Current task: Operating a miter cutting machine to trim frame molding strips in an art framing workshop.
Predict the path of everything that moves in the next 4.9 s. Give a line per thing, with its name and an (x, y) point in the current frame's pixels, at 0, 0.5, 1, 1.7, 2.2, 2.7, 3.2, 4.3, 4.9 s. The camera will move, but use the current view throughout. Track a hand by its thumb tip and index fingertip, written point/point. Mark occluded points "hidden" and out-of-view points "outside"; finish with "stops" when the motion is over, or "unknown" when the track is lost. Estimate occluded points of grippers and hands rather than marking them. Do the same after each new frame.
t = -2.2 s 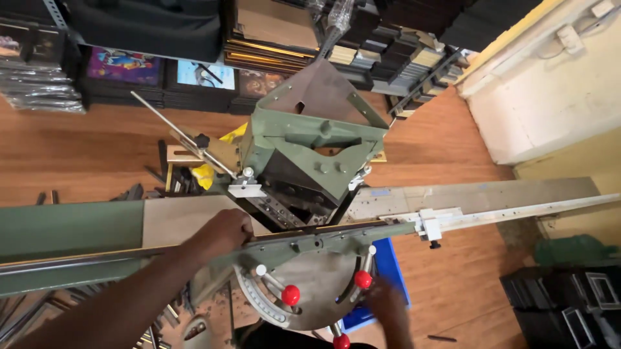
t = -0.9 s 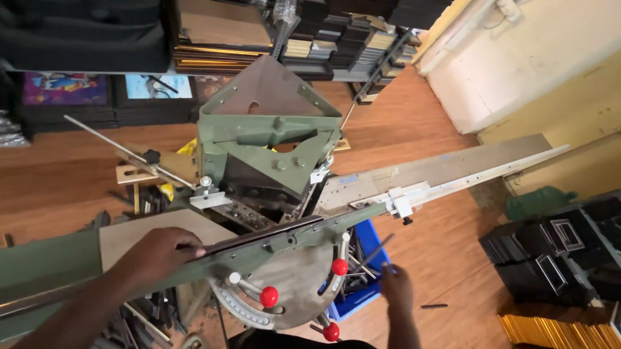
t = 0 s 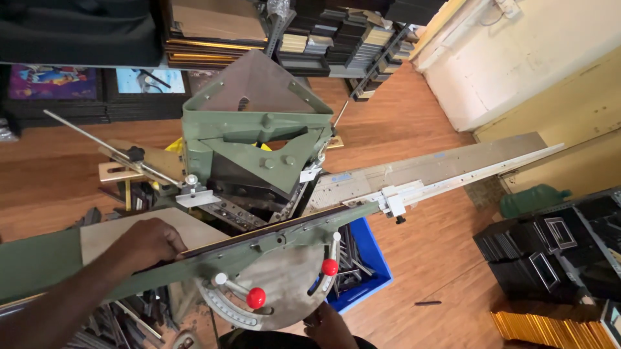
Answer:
long black and gold molding strip: (189, 254) (195, 246) (188, 245) (186, 239) (187, 247) (186, 248) (150, 260) (175, 260) (203, 249)
short black and gold molding piece: hidden hidden hidden hidden hidden (315, 211) (315, 211) (389, 275) hidden
left hand: (176, 258)/(181, 254) (188, 248)/(186, 246) (177, 245)/(181, 244) (181, 237)/(181, 235) (182, 243)/(181, 244) (178, 249)/(182, 247) (183, 252)/(182, 247) (242, 240)/(238, 235) (191, 249)/(193, 247)
right hand: (307, 328)/(305, 303) (328, 330)/(333, 320) (328, 281)/(337, 282) (335, 272)/(342, 270) (333, 269)/(339, 264) (338, 271)/(342, 264) (331, 284)/(331, 275) (366, 282)/(366, 290) (316, 317)/(318, 307)

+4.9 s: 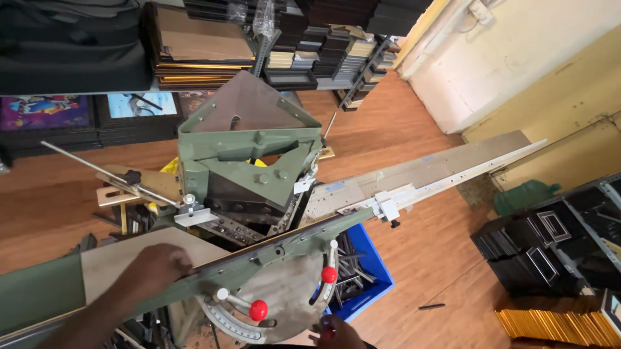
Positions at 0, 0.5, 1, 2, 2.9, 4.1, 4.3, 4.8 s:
long black and gold molding strip: (199, 269) (190, 273) (188, 270) (185, 269) (139, 278) (128, 288) (160, 282) (179, 271)
short black and gold molding piece: hidden hidden hidden hidden (310, 220) (325, 220) (406, 271) hidden
left hand: (187, 271)/(189, 268) (183, 273)/(184, 273) (179, 269)/(183, 271) (181, 267)/(185, 266) (182, 266)/(185, 268) (112, 293)/(123, 290) (202, 264)/(201, 262) (172, 275)/(170, 272)
right hand: (317, 330)/(318, 320) (310, 315)/(321, 304) (323, 296)/(328, 295) (325, 291)/(332, 290) (329, 276)/(334, 271) (347, 225)/(345, 215) (367, 274)/(367, 288) (333, 314)/(338, 302)

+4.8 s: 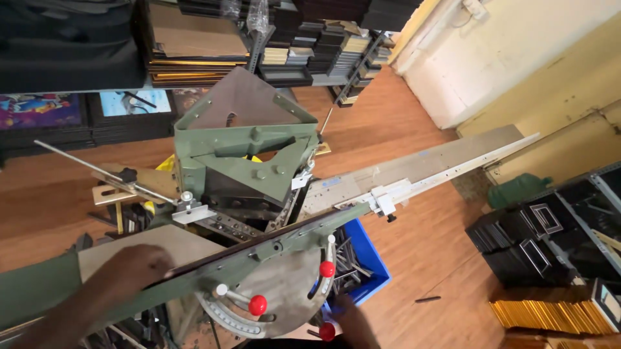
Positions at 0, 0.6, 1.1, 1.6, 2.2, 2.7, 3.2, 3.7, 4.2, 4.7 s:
long black and gold molding strip: (180, 271) (174, 279) (167, 283) (168, 278) (171, 282) (169, 287) (134, 301) (135, 298) (125, 293) (182, 269)
short black and gold molding piece: hidden hidden hidden hidden hidden (303, 230) (303, 230) (313, 228) (355, 196) (390, 265)
left hand: (173, 275)/(170, 272) (163, 280)/(164, 279) (157, 284)/(158, 284) (157, 283)/(160, 284) (160, 281)/(163, 282) (161, 288)/(160, 288) (160, 286)/(160, 284) (147, 291)/(152, 289) (123, 298)/(124, 292) (223, 255)/(231, 249)
right hand: (331, 310)/(335, 298) (308, 330)/(317, 317) (322, 293)/(328, 290) (324, 285)/(330, 282) (324, 297)/(329, 296) (326, 284)/(329, 274) (318, 324)/(326, 313) (345, 242)/(343, 219) (345, 219)/(348, 217) (378, 278)/(388, 290)

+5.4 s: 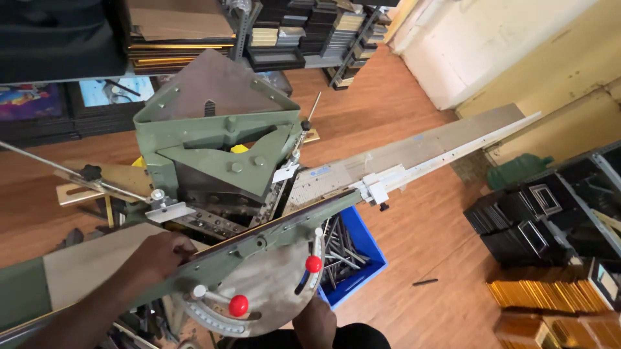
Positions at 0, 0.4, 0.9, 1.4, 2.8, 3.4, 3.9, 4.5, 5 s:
long black and gold molding strip: (194, 256) (191, 268) (158, 270) (153, 274) (158, 272) (151, 276) (124, 287) (116, 284) (160, 265)
short black and gold molding piece: hidden hidden hidden hidden hidden (297, 216) (297, 216) (311, 214) (388, 254)
left hand: (185, 261)/(188, 255) (114, 297)/(113, 295) (145, 276)/(136, 275) (148, 276)/(134, 279) (149, 274)/(140, 276) (152, 275)/(136, 276) (160, 277)/(141, 273) (144, 273)/(146, 269) (218, 241)/(221, 240)
right hand: (294, 305)/(304, 289) (297, 311)/(301, 296) (302, 300)/(314, 299) (315, 284)/(319, 281) (323, 269)/(327, 266) (324, 272)/(329, 267) (330, 273)/(334, 262) (334, 211)/(326, 202) (365, 269)/(369, 269)

